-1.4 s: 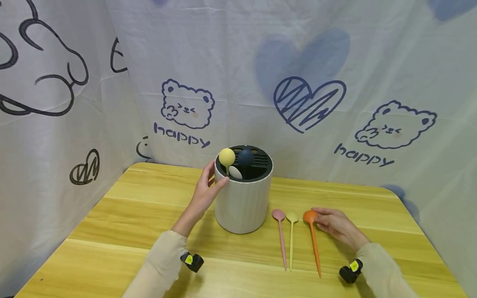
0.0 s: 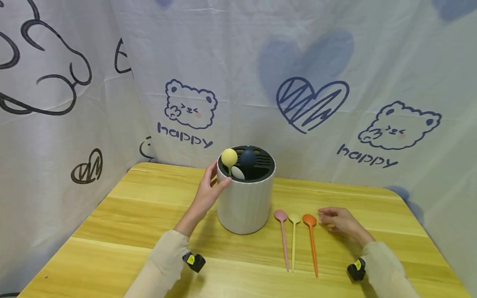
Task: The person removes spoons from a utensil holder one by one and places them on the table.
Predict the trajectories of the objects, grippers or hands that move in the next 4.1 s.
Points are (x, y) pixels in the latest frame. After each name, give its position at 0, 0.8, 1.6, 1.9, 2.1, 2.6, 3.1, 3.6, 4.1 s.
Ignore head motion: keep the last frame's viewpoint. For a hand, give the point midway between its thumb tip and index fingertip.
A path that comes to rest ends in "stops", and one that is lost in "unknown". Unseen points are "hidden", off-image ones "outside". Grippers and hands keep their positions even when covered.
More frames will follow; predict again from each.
white spoon: (238, 173) (238, 173) (238, 173) (238, 173) (238, 173) (237, 172) (237, 172) (241, 165) (249, 141)
right hand: (314, 211) (296, 197) (265, 176) (255, 168) (248, 167) (236, 173) (238, 171) (240, 164) (250, 137)

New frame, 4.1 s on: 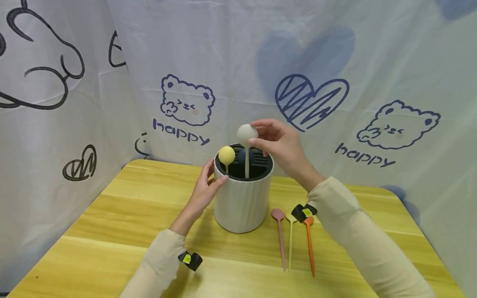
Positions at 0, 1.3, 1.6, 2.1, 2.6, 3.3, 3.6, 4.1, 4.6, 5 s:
white spoon: (247, 139) (272, 165) (275, 181) (275, 197) (277, 201) (284, 205) (289, 210) (308, 214) (320, 215) (322, 219)
right hand: (249, 135) (272, 158) (275, 175) (275, 191) (276, 194) (282, 198) (286, 203) (303, 205) (315, 207) (317, 212)

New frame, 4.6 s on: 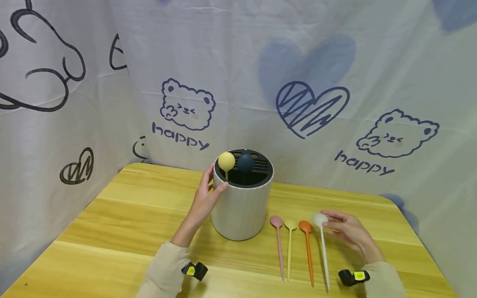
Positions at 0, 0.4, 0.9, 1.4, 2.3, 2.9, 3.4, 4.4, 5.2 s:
white spoon: (320, 222) (316, 225) (317, 219) (323, 221) (320, 226) (318, 235) stops
right hand: (315, 214) (317, 219) (315, 219) (316, 221) (318, 223) (317, 208) (291, 186) (254, 156) (247, 161)

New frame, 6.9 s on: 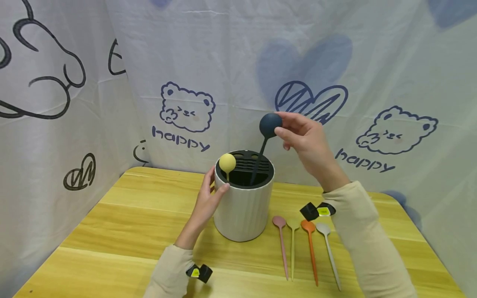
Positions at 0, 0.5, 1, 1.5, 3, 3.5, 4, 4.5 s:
dark blue spoon: (270, 129) (275, 128) (271, 155) (269, 187) (278, 207) (292, 207) (309, 207) (320, 213)
right hand: (271, 125) (277, 124) (272, 151) (269, 178) (276, 198) (288, 198) (305, 198) (317, 205)

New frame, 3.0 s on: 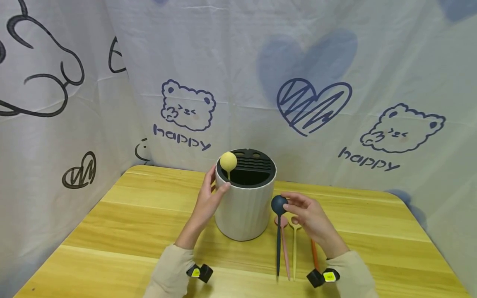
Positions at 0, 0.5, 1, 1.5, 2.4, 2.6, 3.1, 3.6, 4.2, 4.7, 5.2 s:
dark blue spoon: (279, 207) (292, 209) (308, 207) (314, 215) (333, 225) (333, 228) (333, 231) (336, 234) (338, 238) stops
right hand: (277, 197) (290, 198) (308, 198) (320, 205) (337, 215) (337, 218) (336, 219) unknown

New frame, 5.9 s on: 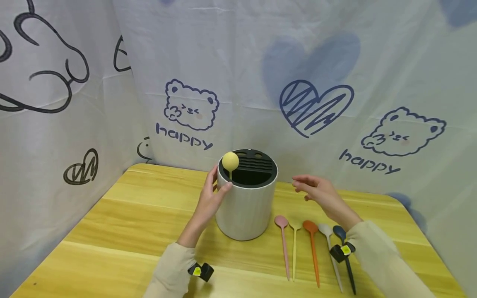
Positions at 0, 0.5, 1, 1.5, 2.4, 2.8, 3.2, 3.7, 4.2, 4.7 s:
large yellow spoon: (230, 161) (230, 161) (230, 161) (230, 161) (229, 161) (230, 161) (233, 150) (236, 136) (240, 128) (250, 118)
right hand: (289, 179) (270, 162) (254, 156) (237, 151) (231, 159) (232, 158) (234, 146) (237, 132) (244, 122) (252, 115)

